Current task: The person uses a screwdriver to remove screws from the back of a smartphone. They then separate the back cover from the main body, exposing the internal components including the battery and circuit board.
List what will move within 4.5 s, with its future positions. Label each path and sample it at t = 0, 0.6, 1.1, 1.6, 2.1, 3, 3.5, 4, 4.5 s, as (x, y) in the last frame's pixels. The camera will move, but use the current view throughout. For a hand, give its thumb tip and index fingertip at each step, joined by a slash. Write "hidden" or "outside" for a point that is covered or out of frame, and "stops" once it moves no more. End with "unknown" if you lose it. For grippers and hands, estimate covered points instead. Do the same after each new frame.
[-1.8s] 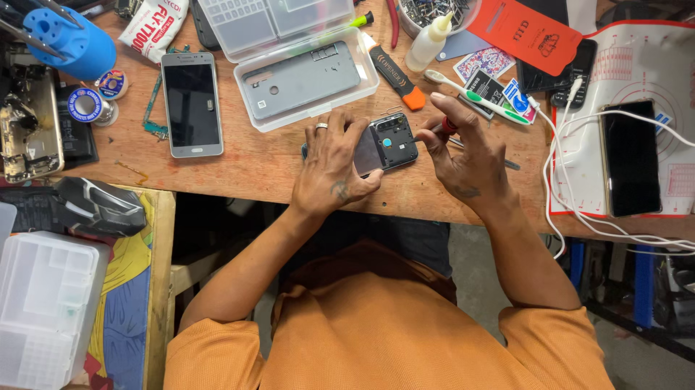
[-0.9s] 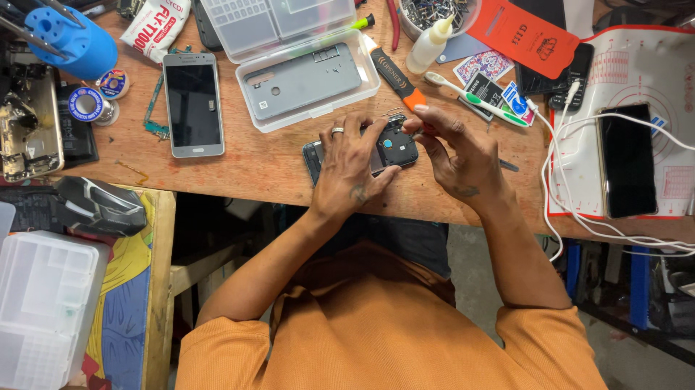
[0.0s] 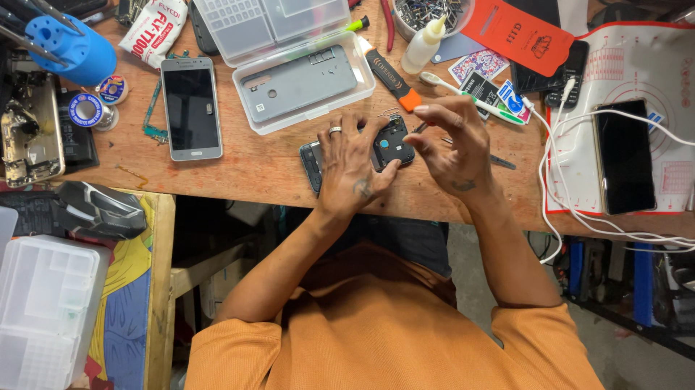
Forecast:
left hand: (398, 168)/(383, 121) (402, 175)/(403, 164) (391, 174)/(395, 171) (387, 180)/(401, 167) (380, 174)/(411, 151) (393, 168)/(399, 164) (388, 160)/(390, 159) stops
right hand: (409, 140)/(422, 111) (416, 129)/(428, 100) stops

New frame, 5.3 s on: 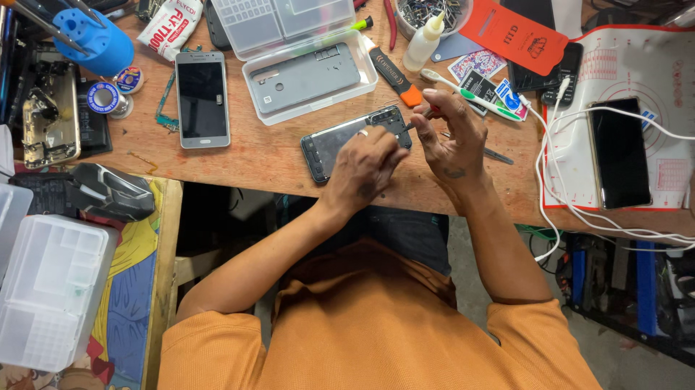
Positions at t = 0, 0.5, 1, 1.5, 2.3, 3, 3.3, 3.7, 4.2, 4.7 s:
red-handled precision screwdriver: (428, 115) (428, 115) (429, 114) (428, 114) (430, 111) (420, 117) (417, 112) (413, 118) (417, 114) (414, 121)
left hand: (407, 151)/(390, 154) (397, 151)/(394, 148) (397, 154)/(387, 146) (398, 197)/(420, 183) (415, 209)/(405, 164) (403, 163)/(398, 137) (401, 161)/(390, 114) (393, 163)/(390, 112) (364, 146)/(383, 129) (384, 148)/(388, 128)
right hand: (411, 119)/(426, 92) (411, 119)/(426, 92) (411, 118)/(427, 92) (412, 117)/(429, 90) (413, 114)/(432, 86) (403, 126)/(416, 97) (411, 121)/(416, 90) (400, 138)/(411, 99) (413, 115)/(416, 86) (399, 138)/(414, 102)

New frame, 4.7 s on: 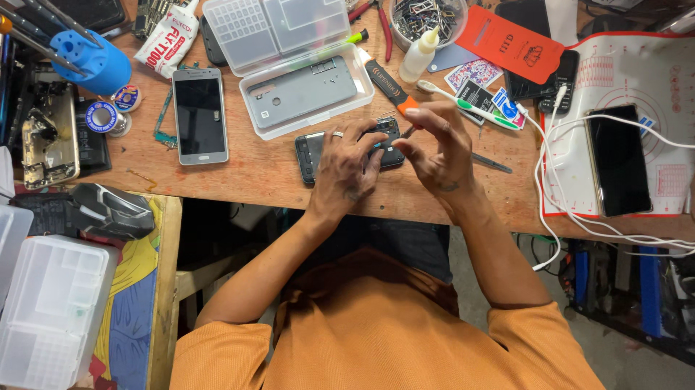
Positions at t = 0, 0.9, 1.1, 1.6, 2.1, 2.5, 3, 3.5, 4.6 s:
red-handled precision screwdriver: (410, 130) (434, 124) (436, 124) (449, 120) (433, 130) (418, 133) (410, 140) stops
left hand: (381, 156)/(384, 137) (392, 155)/(388, 137) (392, 151)/(388, 146) (325, 79)/(332, 66) (398, 166)/(403, 134) (395, 167)/(397, 132) stops
right hand: (395, 146)/(410, 112) (420, 130)/(445, 101) (423, 131)/(452, 100) (438, 127)/(470, 96) (418, 137)/(444, 104) (405, 140)/(422, 110) (401, 146)/(410, 125) (409, 142)/(410, 117) (397, 160)/(413, 122)

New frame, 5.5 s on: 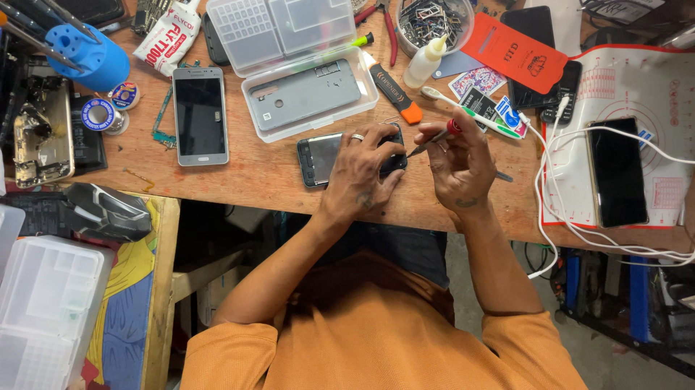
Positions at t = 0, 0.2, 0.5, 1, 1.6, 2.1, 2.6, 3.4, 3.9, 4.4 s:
smartphone with exposed back: (352, 155) (352, 155) (351, 155) (352, 155) (352, 158) (352, 158) (352, 158) (366, 159) (372, 163) (371, 164)
red-handled precision screwdriver: (437, 136) (428, 140) (431, 140) (423, 145) (446, 136) (446, 138) (451, 134) (448, 121) (454, 119) (447, 118)
left hand: (401, 175)/(402, 149) (402, 173)/(402, 152) (401, 174)/(402, 152) (401, 174)/(402, 151) (415, 170)/(415, 162) outside (427, 182)/(433, 167) (392, 155)/(394, 136) (389, 171)/(414, 144) (389, 171)/(415, 143)
right hand: (428, 147)/(456, 111) (417, 150)/(437, 114) (420, 150)/(441, 115) (416, 155)/(429, 123) (446, 139)/(466, 110) (443, 143)/(463, 115) (445, 140)/(471, 107) (443, 129)/(451, 102) (448, 125)/(457, 98) (441, 124)/(449, 98)

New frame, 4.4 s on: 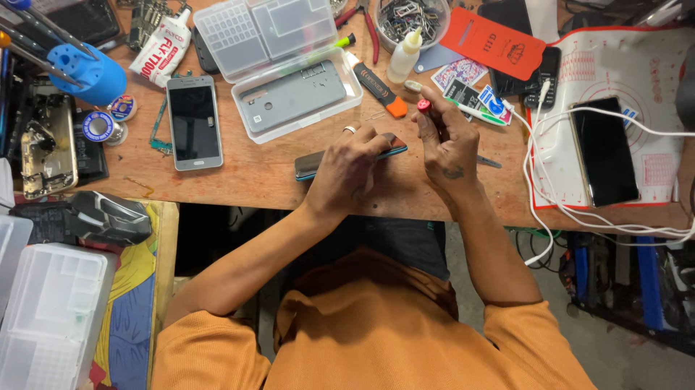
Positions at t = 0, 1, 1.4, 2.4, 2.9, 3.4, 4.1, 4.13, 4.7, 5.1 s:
smartphone with exposed back: (351, 157) (333, 144) (335, 159) (356, 158) (359, 168) (337, 167) stops
red-handled precision screwdriver: (424, 108) (413, 121) (352, 78) (394, 154) (392, 156) (436, 116) (394, 113) (393, 113) (388, 114) (387, 115)
left hand: (370, 164)/(392, 135) (361, 132)/(363, 117) (353, 153)/(368, 140) (332, 166)/(308, 143) (339, 199)/(310, 142) (324, 201)/(288, 150) (386, 180)/(364, 131) stops
right hand: (418, 115)/(424, 89) (410, 117)/(404, 107) (345, 78)/(334, 67) (383, 190)/(380, 142) (387, 200)/(378, 142) (417, 118)/(409, 112) (379, 122)/(386, 84) (378, 122)/(385, 85) stops

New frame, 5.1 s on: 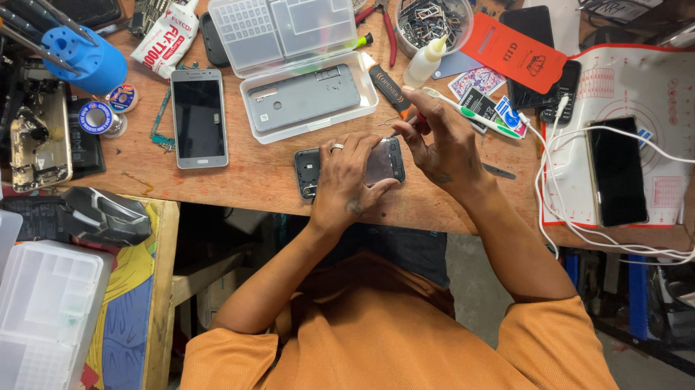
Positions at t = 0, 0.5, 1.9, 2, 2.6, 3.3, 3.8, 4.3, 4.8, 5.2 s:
red-handled precision screwdriver: (409, 121) (409, 123) (403, 125) (402, 122) (405, 124) (408, 118) (409, 121) (416, 116) (443, 111) (440, 115)
left hand: (399, 186)/(378, 137) (402, 186)/(379, 137) (407, 170)/(384, 129) (407, 169)/(384, 128) (401, 161)/(387, 132) (379, 150)/(382, 134) (374, 147)/(382, 134) (384, 146)/(382, 133) (381, 135)/(380, 134) (331, 102)/(337, 78)
right hand: (393, 126)/(408, 87) (387, 125)/(406, 88) (391, 128)/(398, 101) (401, 121)/(404, 92) (403, 120)/(404, 92) (404, 122)/(410, 89) (394, 127)/(403, 100) (410, 119)/(422, 90) (438, 115)/(466, 84) (433, 117)/(460, 89)

